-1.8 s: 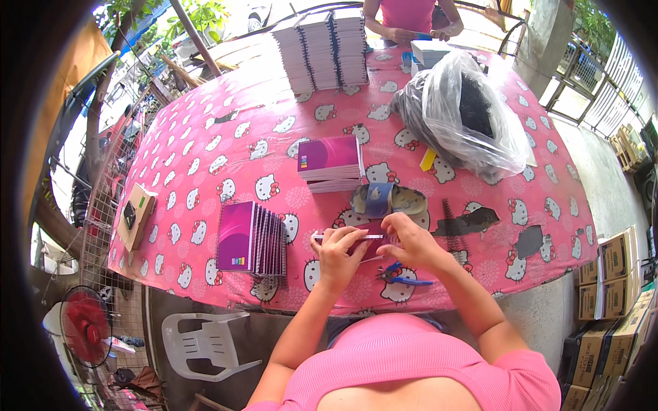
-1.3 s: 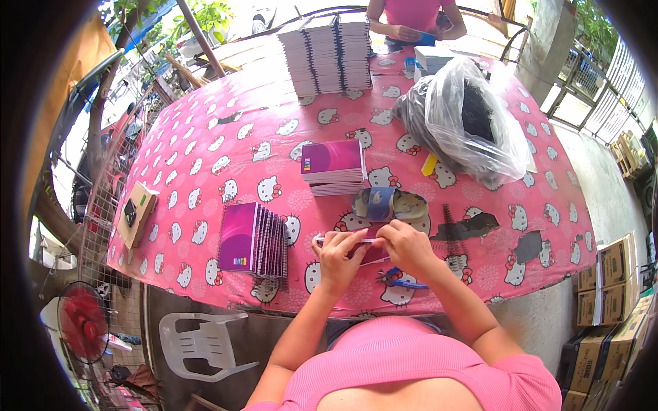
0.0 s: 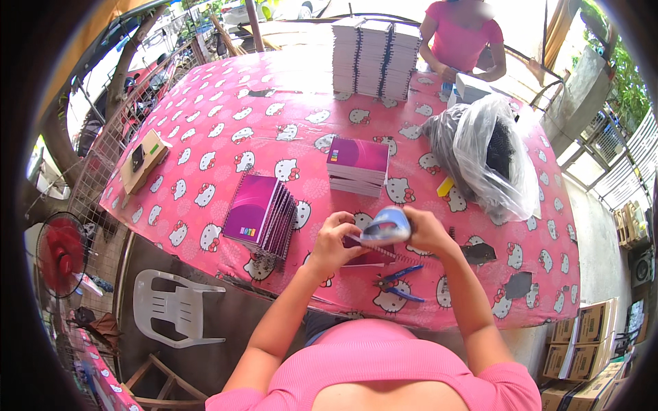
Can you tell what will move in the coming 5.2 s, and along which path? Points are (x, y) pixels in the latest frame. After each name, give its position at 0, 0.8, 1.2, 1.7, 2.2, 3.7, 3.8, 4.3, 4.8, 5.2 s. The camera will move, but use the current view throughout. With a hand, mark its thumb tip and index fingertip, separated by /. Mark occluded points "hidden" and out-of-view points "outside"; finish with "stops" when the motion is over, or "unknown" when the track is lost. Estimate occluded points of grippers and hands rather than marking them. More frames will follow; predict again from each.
blue slide sandal: (387, 228) (391, 205) (397, 214) stops
blue-handled pliers: (391, 283) (391, 283) (391, 283) (392, 287) (385, 265) (396, 289) stops
purple notebook: (368, 248) (367, 249) (357, 249) (358, 231) (363, 226) (251, 209) stops
purple notebook: (366, 259) (366, 259) (366, 259) (366, 259) (366, 259) (380, 245) (363, 243) (368, 234) stops
black spiral coil: (374, 247) (369, 241) (358, 245) (364, 227) (368, 221) hidden hidden hidden hidden hidden
black spiral coil: hidden hidden hidden hidden hidden hidden (453, 248) (457, 243) (407, 246) (408, 245)
left hand: (365, 247)/(358, 231) (339, 242)/(340, 230) (352, 250)/(352, 240) (342, 240)/(338, 231) (353, 243)/(346, 238) (370, 256)/(375, 233) (374, 257)/(383, 247) (374, 244)/(380, 237) (374, 249)/(377, 241) (375, 247)/(374, 236)
right hand: (405, 233)/(400, 219) (411, 214)/(413, 196) (359, 256)/(364, 240) (388, 301)/(395, 274) (382, 284)/(395, 251) (379, 259)/(393, 255) (370, 256)/(379, 253) (454, 238)/(459, 235) (394, 250)/(393, 242) (390, 249)/(396, 239)

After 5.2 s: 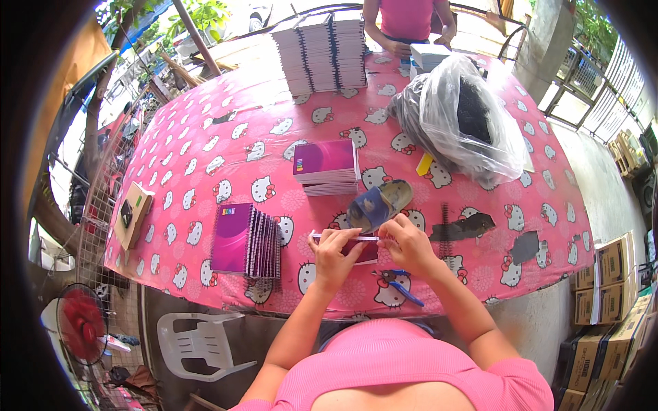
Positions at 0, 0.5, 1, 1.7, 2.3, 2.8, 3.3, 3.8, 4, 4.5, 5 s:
blue slide sandal: (379, 204) (379, 204) (379, 200) (390, 212) (356, 215) (377, 190) (380, 211) (380, 211) (380, 211) (388, 201) (389, 198)
blue-handled pliers: (395, 281) (395, 281) (395, 281) (395, 281) (395, 281) (395, 281) (392, 278) (370, 272) (362, 280) (399, 290) (399, 290)
purple notebook: (347, 238) (346, 241) (349, 242) (353, 247) (348, 250) (356, 247) (344, 239) (339, 239) (332, 239) (227, 239) (227, 239)
black spiral coil: (389, 239) (381, 243) (398, 245) (383, 254) (356, 248) (351, 241) (338, 243) (335, 246) (323, 244) hidden hidden
left hand: (364, 243)/(360, 233) (363, 246)/(358, 238) (363, 246)/(353, 233) (360, 246)/(349, 221) (330, 243)/(323, 229) (328, 245)/(326, 236) (343, 253)/(334, 252) (337, 259)/(335, 257) (328, 259)/(319, 262) (207, 252)/(203, 257) (267, 262)/(246, 243)
right hand: (378, 242)/(382, 231) (372, 243)/(375, 237) (400, 207)/(395, 181) (393, 231)/(389, 210) (371, 226)/(362, 206) (402, 206)/(400, 186) (393, 290)/(396, 263) (373, 287)/(371, 266) (376, 278)/(363, 278) (389, 231)/(391, 220) (362, 260)/(364, 232)

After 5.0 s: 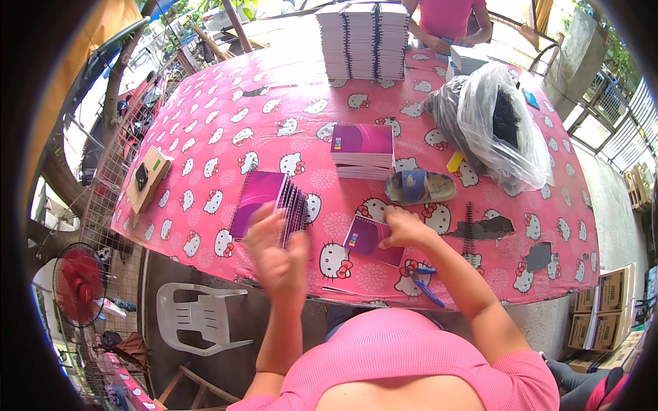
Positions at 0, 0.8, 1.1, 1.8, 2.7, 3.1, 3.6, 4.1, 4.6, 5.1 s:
blue slide sandal: (421, 187) (421, 187) (421, 187) (421, 187) (421, 187) (421, 187) (436, 177) (439, 209) (390, 213) (395, 207)
purple notebook: (374, 240) (384, 238) (385, 238) (384, 231) (381, 232) (379, 233) (376, 239) (377, 239) (378, 237) (378, 244)
black spiral coil: (469, 228) (469, 228) (475, 219) (420, 235) (414, 235) (411, 237) (430, 249) (415, 252) (392, 243) (389, 244)
left hand: (297, 236)/(277, 212) (382, 239)/(383, 227) (388, 236)/(387, 228) (391, 237)/(387, 230) (389, 237)/(387, 228) (387, 240)/(387, 230) (386, 244)/(379, 231) (391, 244)/(382, 221) (366, 233)/(356, 215) (350, 231)/(350, 215)
right hand: (382, 247)/(387, 220) (395, 243)/(396, 230) (465, 214)/(476, 209) (411, 238)/(407, 227) (399, 238)/(405, 227) (394, 236)/(402, 226) (429, 197)/(435, 178) (422, 232)/(413, 207) (407, 231)/(395, 204) (395, 228)/(380, 200)

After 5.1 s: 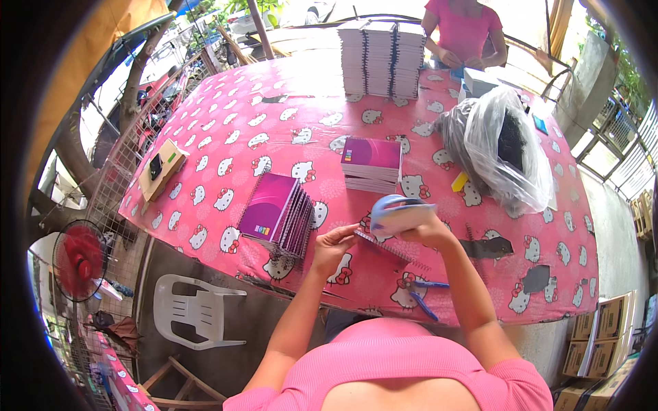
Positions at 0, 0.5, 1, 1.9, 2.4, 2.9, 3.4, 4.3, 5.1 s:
blue slide sandal: (401, 216) (417, 204) stops
blue-handled pliers: (417, 291) (417, 291) (401, 258) (395, 261) (415, 275) (424, 274) stops
purple notebook: (381, 250) (387, 234) (380, 227) (380, 221) (372, 243) (271, 198) (287, 211) (272, 207) (240, 191)
stack of spiral-bound purple notebooks: (277, 215) (277, 215) (277, 215) (277, 215) (277, 215) (277, 215) (277, 215) (272, 209) (254, 203)
black spiral coil: (392, 251) (389, 227) (387, 221) (384, 220) hidden hidden hidden hidden hidden
left hand: (356, 236)/(357, 222) (368, 235)/(363, 227) (376, 240)/(373, 236) (371, 240)/(369, 236) (366, 249)/(366, 240) (212, 229)/(229, 206) (233, 219)/(244, 211) (250, 191)/(273, 193) (259, 271)/(329, 272)
right hand: (399, 236)/(387, 208) (436, 258)/(445, 232) (399, 269)/(411, 244) (396, 269)/(405, 247) (414, 282)/(418, 257) (295, 171)/(300, 165) (317, 185)/(324, 176) (298, 200)/(289, 214) (303, 255)/(283, 254)

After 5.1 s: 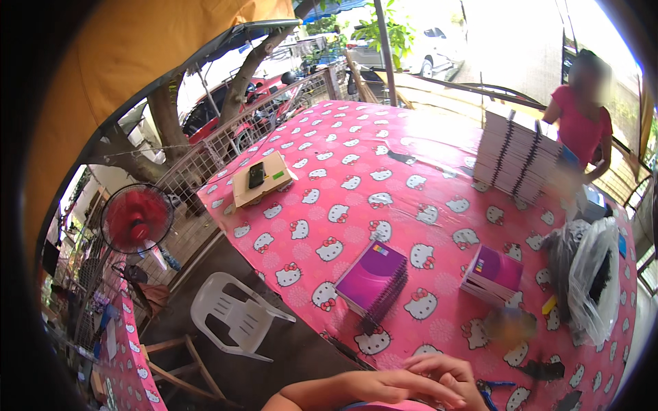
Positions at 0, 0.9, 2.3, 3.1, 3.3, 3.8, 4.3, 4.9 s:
blue slide sandal: (510, 327) (507, 322) (565, 345) (518, 332) (551, 303) (547, 313) stops
stack of unbound purple notebooks: (492, 275) (492, 275) (492, 275) (506, 276) (503, 275) (513, 279) (517, 346) (575, 392)
purple notebook: (497, 268) (497, 268) (497, 268) (497, 268) (497, 268) (496, 266) (479, 328) (503, 345)
left hand: (411, 394)/(459, 397) (459, 334)/(484, 331) unknown
right hand: (441, 377)/(413, 364) (505, 341)/(520, 327) unknown

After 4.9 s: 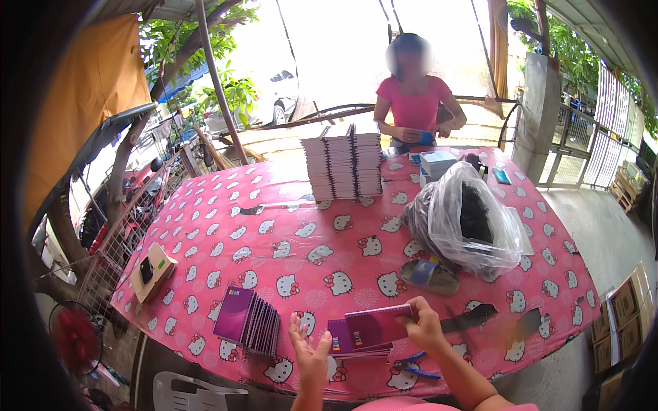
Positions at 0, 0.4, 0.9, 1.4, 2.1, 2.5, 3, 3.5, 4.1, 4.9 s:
blue slide sandal: (430, 277) (430, 277) (430, 277) (430, 277) (430, 277) (430, 277) (430, 277) (430, 277) (393, 298) (366, 297)
purple notebook: (380, 325) (353, 327) (354, 327) (356, 324) (356, 326) (354, 328) (354, 326) (357, 326) (356, 325) (356, 333)
black spiral coil: hidden hidden (454, 320) (452, 314) (401, 312) (389, 327) (387, 322) (394, 322) (383, 321) (360, 322)
left hand: (329, 333)/(296, 314) (373, 333)/(370, 315) (379, 327)/(375, 315) (381, 326)/(376, 316) (379, 328)/(376, 318) (377, 329)/(376, 318) (371, 328)/(376, 315) (371, 327)/(366, 312) (372, 329)/(360, 305) (329, 327)/(323, 313)
right hand: (398, 318)/(403, 310) (372, 338)/(375, 324) (452, 315)/(456, 309) (447, 311)/(447, 304) (390, 316)/(390, 312) (385, 330)/(384, 320) (382, 325)/(388, 318) (394, 314)/(394, 308) (403, 306)/(394, 287) (376, 304)/(363, 286)

